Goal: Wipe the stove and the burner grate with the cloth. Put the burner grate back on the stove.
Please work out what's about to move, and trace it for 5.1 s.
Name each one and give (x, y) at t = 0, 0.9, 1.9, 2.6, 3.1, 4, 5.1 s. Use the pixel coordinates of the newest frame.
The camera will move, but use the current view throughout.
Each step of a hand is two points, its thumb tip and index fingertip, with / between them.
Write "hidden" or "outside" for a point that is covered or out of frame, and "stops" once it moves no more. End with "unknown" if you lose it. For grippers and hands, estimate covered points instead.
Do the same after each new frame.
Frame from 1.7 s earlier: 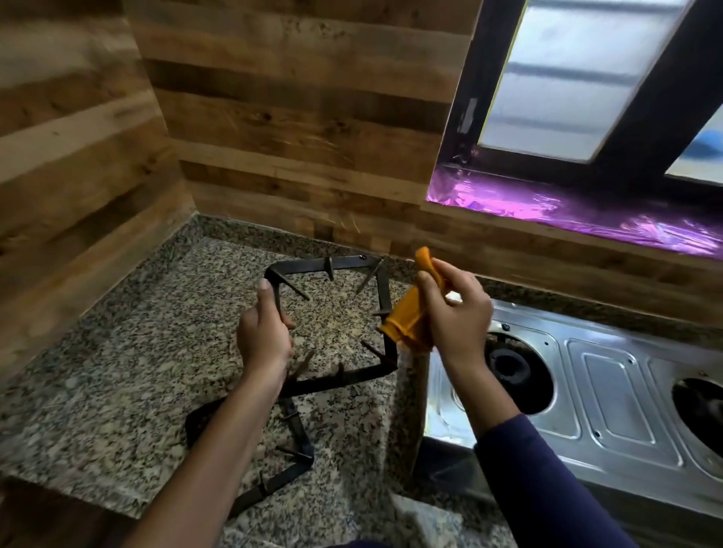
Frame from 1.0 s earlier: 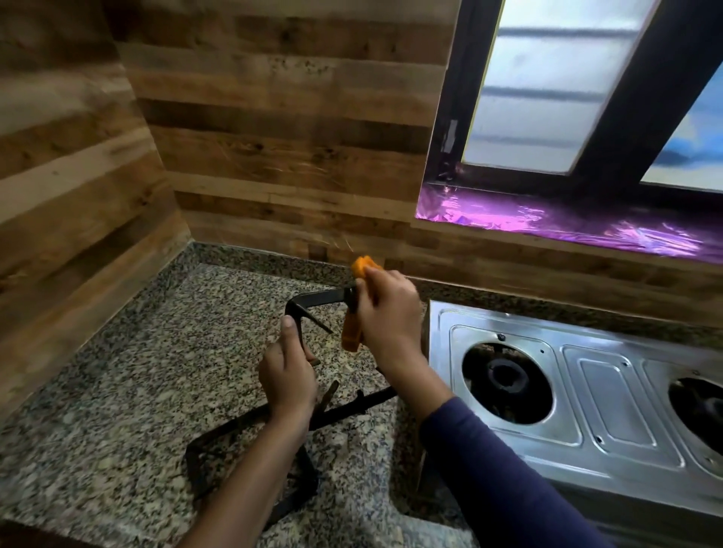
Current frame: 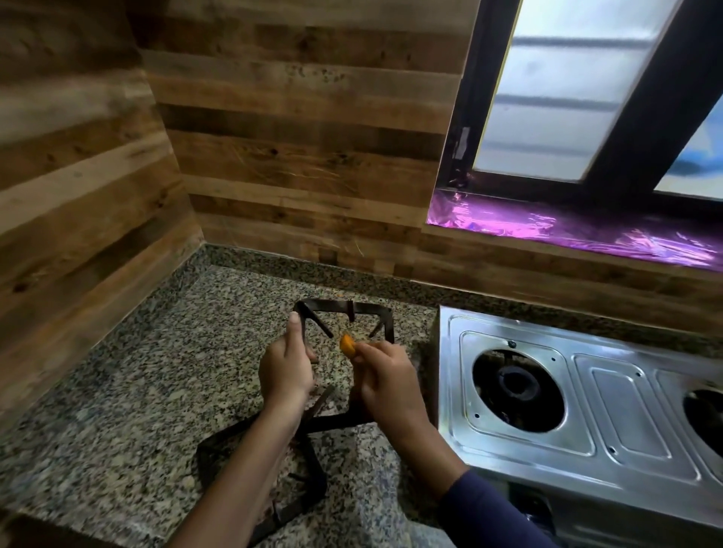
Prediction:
black square burner grate: (342, 365) (351, 312) (360, 314) (419, 330) (648, 388) outside outside
orange cloth: (350, 347) (412, 331) (354, 326) (442, 394) outside outside outside
left hand: (291, 312)/(310, 356) (285, 333)/(315, 339) (292, 282)/(317, 318) (353, 298)/(376, 331) (567, 343)/(592, 395) outside outside
right hand: (360, 357)/(350, 341) (426, 280)/(434, 294) (338, 331)/(371, 322) (439, 403)/(460, 383) outside outside outside

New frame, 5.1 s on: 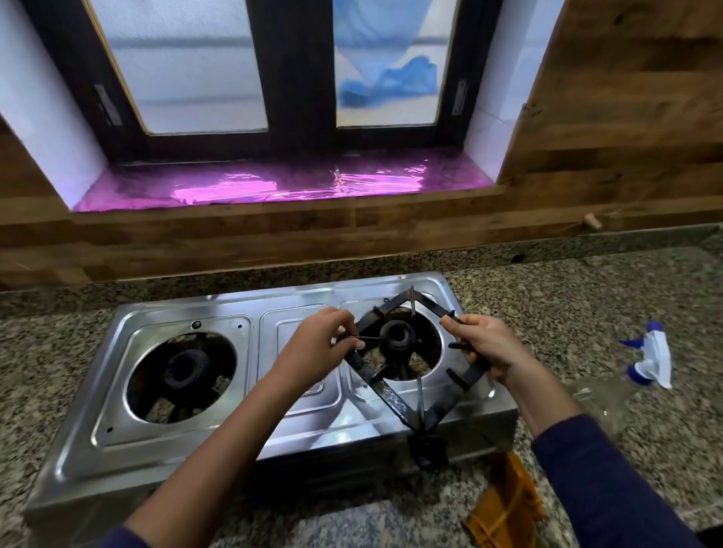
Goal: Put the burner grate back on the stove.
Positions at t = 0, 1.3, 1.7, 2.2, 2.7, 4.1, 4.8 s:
black square burner grate: (413, 359) (400, 339) stops
orange cloth: (505, 506) (505, 506) (505, 506) (505, 506) (495, 498) outside outside
left hand: (359, 342)/(353, 339) (380, 359)/(370, 373) (381, 367)/(371, 377) (383, 375)/(372, 369) (359, 384)/(361, 376) outside outside
right hand: (440, 320)/(444, 327) (419, 299)/(413, 296) (424, 305)/(418, 301) (440, 315)/(432, 296) (495, 484)/(529, 471) outside outside

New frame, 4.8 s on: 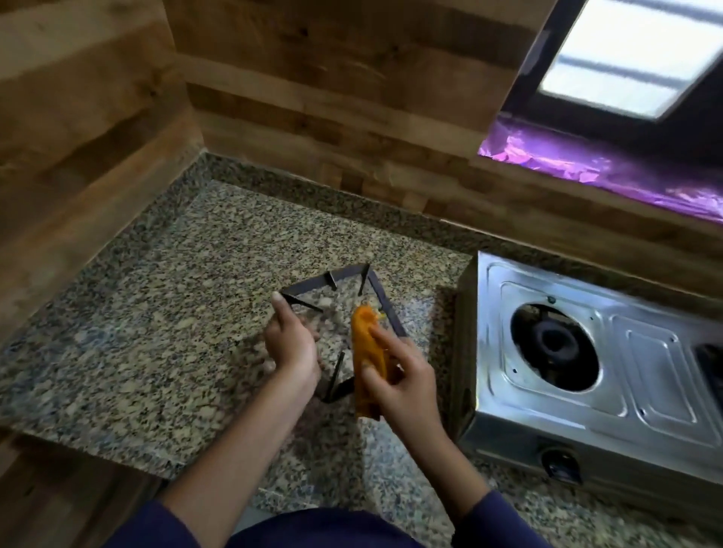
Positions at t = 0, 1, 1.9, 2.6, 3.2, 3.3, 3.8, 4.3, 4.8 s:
black square burner grate: (342, 331) (442, 280) (483, 309) (498, 303) (488, 320) (492, 316) (475, 319) (471, 299) (547, 310)
orange cloth: (368, 359) (524, 309) (570, 325) (580, 318) (527, 336) (575, 311) (487, 310) (515, 382) (689, 316)
left hand: (276, 290)/(304, 320) (347, 232)/(389, 272) (427, 256)/(434, 293) (449, 246)/(450, 280) (455, 242)/(452, 282) (452, 231)/(449, 274) (442, 223)/(445, 271) (402, 247)/(430, 290) (486, 260)/(486, 286)
right hand: (363, 367)/(368, 330) (537, 342)/(528, 312) (598, 298)/(594, 288) (583, 298)/(603, 319) (541, 312)/(531, 294) (588, 297)/(591, 268) (491, 344)/(478, 303) (531, 336)/(517, 340) (629, 313)/(671, 296)

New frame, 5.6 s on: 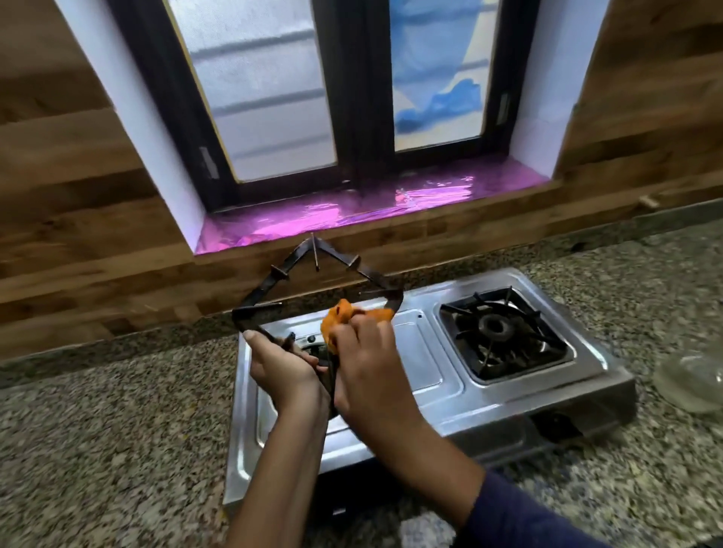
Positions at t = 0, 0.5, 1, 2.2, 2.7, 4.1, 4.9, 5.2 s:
black square burner grate: (316, 316) (292, 316) (239, 335) (263, 423) (287, 397) (315, 377) stops
orange cloth: (348, 321) (405, 327) (320, 346) outside stops
left hand: (250, 332)/(285, 344) (227, 333)/(260, 334) (148, 354)/(195, 369) (176, 418)/(215, 441) (198, 393)/(215, 396) (279, 412)/(267, 422) (283, 417)/(273, 422) (219, 432)/(226, 421)
right hand: (343, 362)/(335, 336) (420, 332)/(410, 307) (343, 373)/(319, 353) (328, 413)/(318, 407) (343, 376)/(333, 362) (340, 334)/(337, 331) (356, 334)/(341, 330) (383, 501)/(374, 486)

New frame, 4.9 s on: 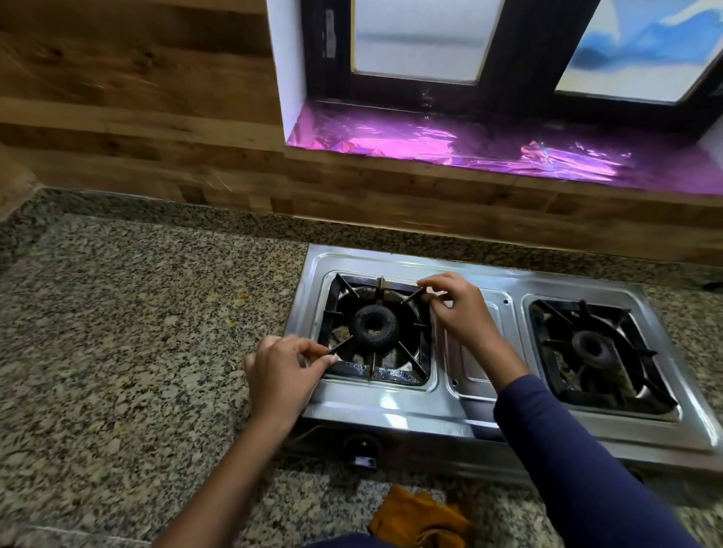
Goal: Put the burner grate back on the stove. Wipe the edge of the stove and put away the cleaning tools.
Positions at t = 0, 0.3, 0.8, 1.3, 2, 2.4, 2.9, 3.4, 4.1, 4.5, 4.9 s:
orange cloth: (420, 521) (420, 521) (364, 499) (301, 337) (301, 333) (289, 397) (290, 375) (295, 335) (342, 386) (260, 323) (302, 315)
left hand: (338, 356)/(326, 356) (272, 345)/(281, 337) (269, 387)/(272, 363) (258, 403)/(264, 373) (254, 382)/(261, 363) (251, 367)/(261, 352) (247, 370)/(257, 356) (239, 366)/(247, 354) (245, 364)/(258, 352) (201, 332)/(211, 317) (200, 338)/(221, 329)
right hand: (433, 297)/(419, 287) (416, 480)/(411, 461) (370, 513)/(366, 474) (278, 351)/(302, 338) (291, 338)/(308, 333) (280, 377)/(291, 383) (275, 358)/(282, 364) (264, 373)/(288, 331) (357, 411)/(346, 391) (268, 347)/(269, 321) (290, 332)/(309, 319)

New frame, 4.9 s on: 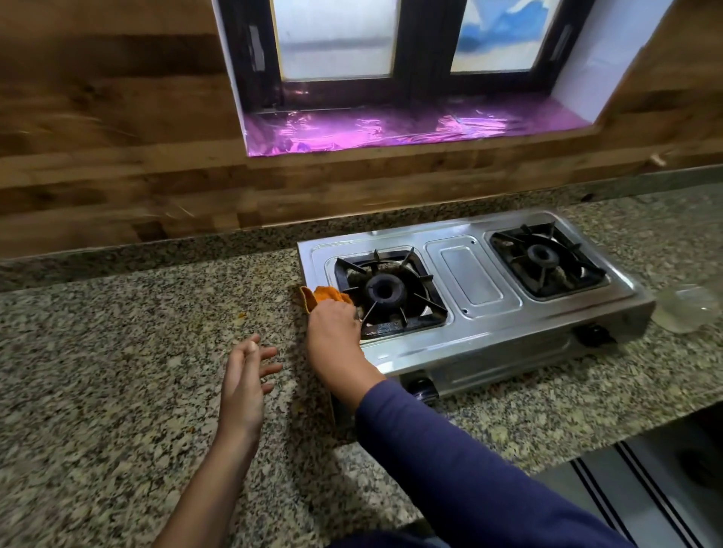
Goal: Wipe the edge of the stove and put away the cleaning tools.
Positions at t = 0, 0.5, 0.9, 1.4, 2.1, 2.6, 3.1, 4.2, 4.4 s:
orange cloth: (325, 299) (368, 351) (307, 331) (416, 384) (703, 360) (718, 336) (722, 341) (710, 340) outside
clear spray bottle with white and blue nozzle: (688, 307) (688, 307) (688, 307) (688, 307) (688, 307) (688, 307) (688, 307) (681, 297) (720, 316)
left hand: (251, 343)/(261, 332) (265, 335)/(278, 325) (257, 340)/(274, 331) (333, 308)/(346, 304) (698, 340)/(685, 350) (717, 337)/(708, 334) outside/(722, 310) (713, 321)/(708, 324) outside
right hand: (325, 314)/(334, 300) (380, 356)/(377, 339) (322, 341)/(323, 323) (436, 393)/(415, 374) (712, 368)/(689, 342) outside outside/(704, 327) outside outside

